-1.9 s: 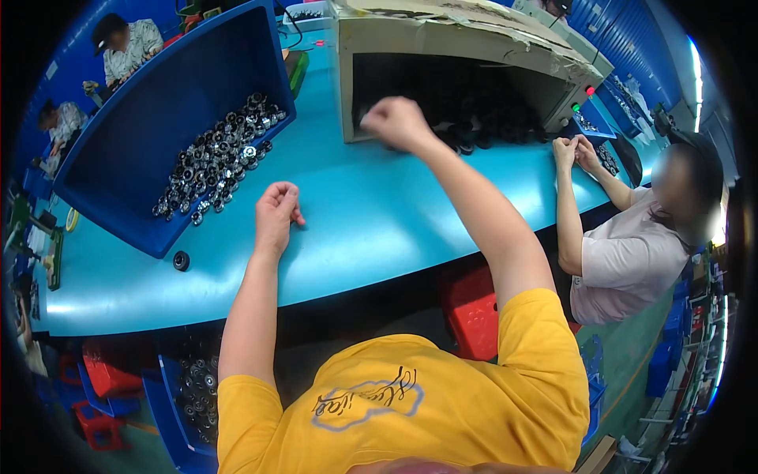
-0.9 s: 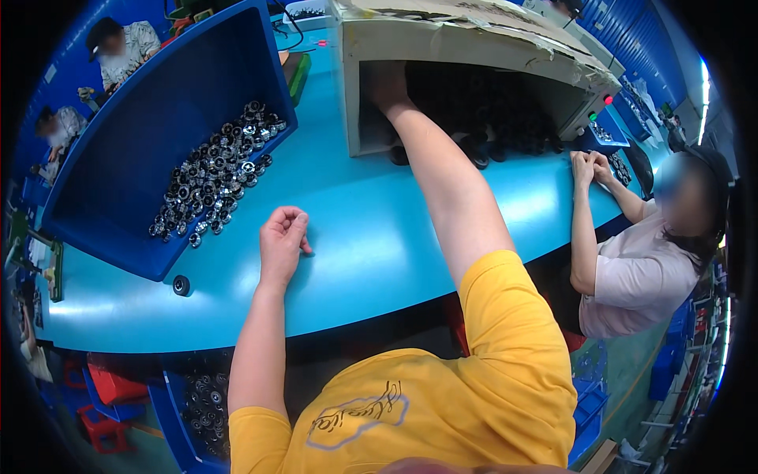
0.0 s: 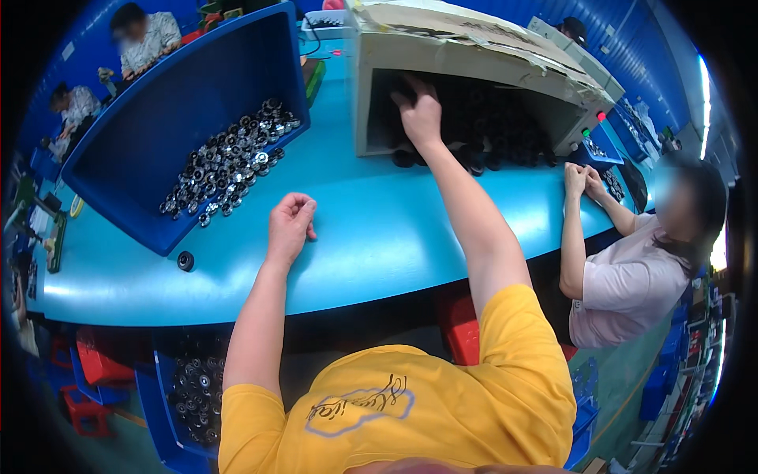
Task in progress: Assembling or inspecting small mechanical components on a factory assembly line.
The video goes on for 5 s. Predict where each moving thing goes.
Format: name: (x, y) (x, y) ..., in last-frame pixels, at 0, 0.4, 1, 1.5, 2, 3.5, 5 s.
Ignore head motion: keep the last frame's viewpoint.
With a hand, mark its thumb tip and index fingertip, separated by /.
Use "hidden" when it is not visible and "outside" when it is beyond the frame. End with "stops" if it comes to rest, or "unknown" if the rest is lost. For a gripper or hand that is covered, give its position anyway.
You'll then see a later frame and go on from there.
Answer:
black rubber tire: (406, 92) (336, 199) (308, 191) (303, 185) (314, 192) (254, 193) (294, 192)
left hand: (313, 204)/(312, 204) (330, 210)/(329, 197) (303, 193)/(310, 196) (302, 191)/(305, 192) (309, 196)/(312, 200) (256, 192)/(265, 194) (288, 193)/(295, 181)
right hand: (395, 98)/(404, 75) (342, 203)/(335, 189) (412, 79)/(418, 75) (310, 199)/(312, 189) (316, 207)/(321, 200) (294, 181)/(297, 179) (303, 203)/(305, 187)

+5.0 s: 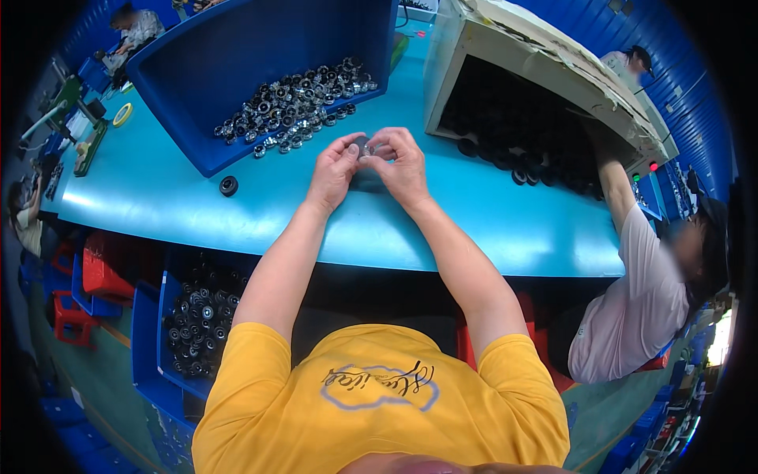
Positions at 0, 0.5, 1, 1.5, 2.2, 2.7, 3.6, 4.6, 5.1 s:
black rubber tire: (361, 147) (357, 150) (358, 155) (362, 153) (367, 164) (362, 166) (364, 161) stops
chrome wheel hub: (366, 150) (358, 153) (361, 153) (365, 153) (364, 161) (364, 166) hidden hidden (368, 158)
left hand: (355, 146)/(364, 137) (362, 150)/(366, 142) (360, 156)/(365, 147) (371, 165)/(370, 137) (374, 176)/(379, 150) (360, 157)/(369, 150) (371, 175)/(376, 153) (368, 165)/(367, 145) (374, 170)/(369, 147)

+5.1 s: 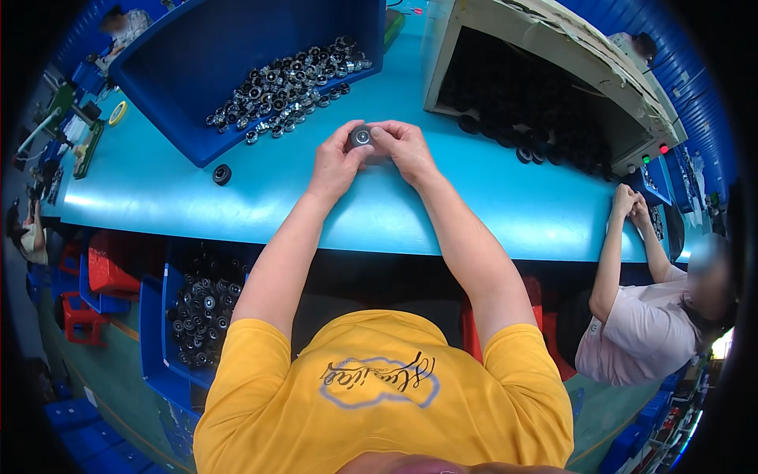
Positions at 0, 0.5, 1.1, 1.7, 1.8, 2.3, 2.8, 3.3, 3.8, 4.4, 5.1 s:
black rubber tire: (361, 137) (352, 130) (356, 133) (205, 182) (204, 188) (210, 190) stops
chrome wheel hub: (362, 137) (360, 135) (357, 133) (218, 180) (203, 187) stops
black rubber tire: hidden hidden hidden hidden hidden (525, 156) (391, 129) (355, 118) (360, 120) (356, 120) (349, 119)
left hand: (368, 149)/(363, 125) (360, 134)/(362, 139) (359, 141)/(359, 121) (209, 187)/(202, 176) (200, 194)/(193, 183) (277, 158)/(275, 137) (390, 142)/(394, 139) (353, 122)/(360, 123) (353, 125)/(360, 123) (348, 124)/(354, 123) (342, 116)/(351, 121)
right hand: (373, 130)/(366, 129) (370, 128)/(361, 124) (368, 131)/(364, 128) (369, 133)/(368, 127) (370, 136)/(369, 132) (525, 166)/(530, 158) (394, 141)/(396, 143) (363, 114)/(363, 123) (363, 123)/(365, 127) (359, 132)/(362, 127) (359, 131)/(360, 116)

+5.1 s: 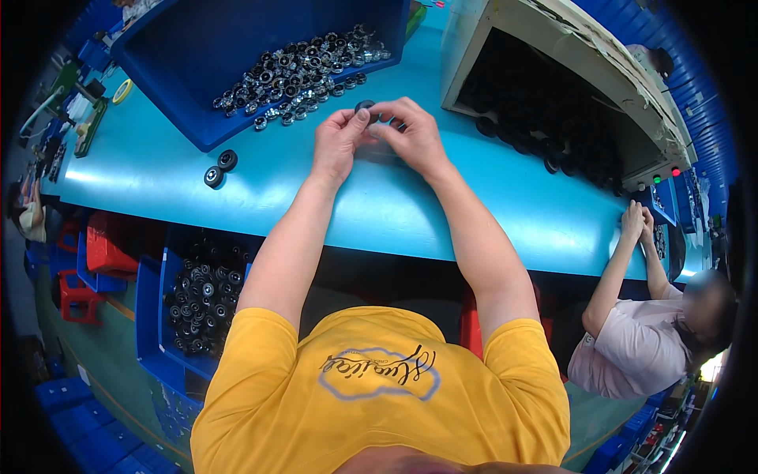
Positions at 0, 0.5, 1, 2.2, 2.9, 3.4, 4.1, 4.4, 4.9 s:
black rubber tire: (365, 111) (354, 117) (342, 109) (375, 119) (366, 122) (380, 120) stops
chrome wheel hub: hidden hidden (366, 79) (380, 124) hidden hidden hidden hidden hidden
left hand: (359, 108)/(367, 113) (341, 107)/(355, 114) (325, 105)/(339, 105) (381, 119)/(384, 109) (373, 121)/(376, 111) (374, 118)/(388, 109) (391, 139)/(391, 114) stops
right hand: (376, 126)/(377, 110) (366, 119)/(370, 121) (363, 87)/(372, 76) (390, 116)/(384, 111) (378, 125)/(376, 119) (382, 123)/(385, 115) stops

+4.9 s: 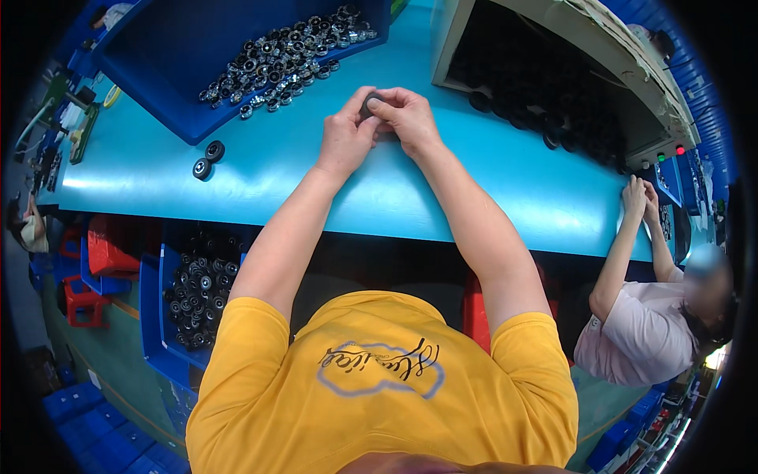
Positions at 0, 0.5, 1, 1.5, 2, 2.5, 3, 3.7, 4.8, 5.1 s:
black rubber tire: (370, 104) (368, 101) (366, 101) (369, 100) (369, 100) (366, 95) (371, 96) (369, 97) (368, 105) (334, 103)
chrome wheel hub: hidden (368, 105) (367, 106) (372, 100) (370, 100) (369, 102) (373, 96) (369, 97) (369, 105) (335, 101)
left hand: (380, 119)/(378, 92) (366, 101)/(371, 89) (359, 99)/(370, 89) (377, 117)/(373, 86) (377, 117)/(373, 87) (361, 97)/(372, 96) (368, 107)/(367, 86) (369, 115)/(370, 80) (378, 119)/(369, 94) (337, 116)/(320, 97)
right hand: (370, 101)/(372, 97) (375, 102)/(373, 96) (375, 101)/(370, 97) (377, 99)/(375, 93) (379, 97)/(376, 94) (374, 105)/(369, 89) (377, 99)/(375, 89) (373, 112)/(375, 78) (380, 94)/(371, 86) (387, 95)/(387, 84)

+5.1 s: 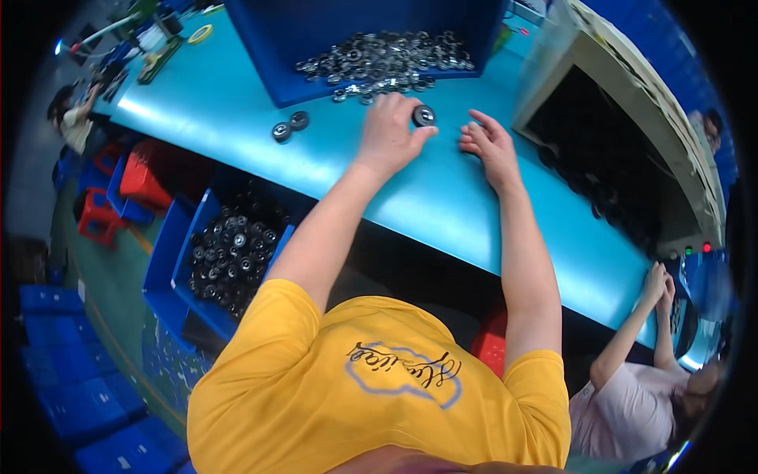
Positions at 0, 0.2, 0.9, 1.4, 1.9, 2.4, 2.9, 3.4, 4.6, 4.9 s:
black rubber tire: (423, 116) (321, 110) hidden hidden hidden hidden hidden hidden hidden hidden
chrome wheel hub: (424, 115) (322, 109) hidden hidden hidden hidden hidden hidden hidden hidden
black rubber tire: hidden hidden hidden hidden (586, 197) (447, 120) (447, 130) (447, 130) (438, 123) (437, 129)
left hand: (422, 129)/(412, 106) (334, 121)/(321, 101) (234, 203)/(221, 194) (405, 158)/(407, 152) (458, 164)/(462, 161) (442, 130)/(444, 127) (441, 137)/(441, 138) (439, 134)/(439, 135) (430, 121)/(435, 129) (428, 118)/(436, 131)
right hand: (469, 124)/(469, 114) (456, 130)/(457, 117) (457, 135)/(455, 121) (512, 165)/(513, 155) (579, 203)/(585, 201) (451, 126)/(448, 132) (452, 133)/(449, 137) (451, 133)/(451, 141) (442, 145)/(448, 131) (432, 146)/(441, 142)

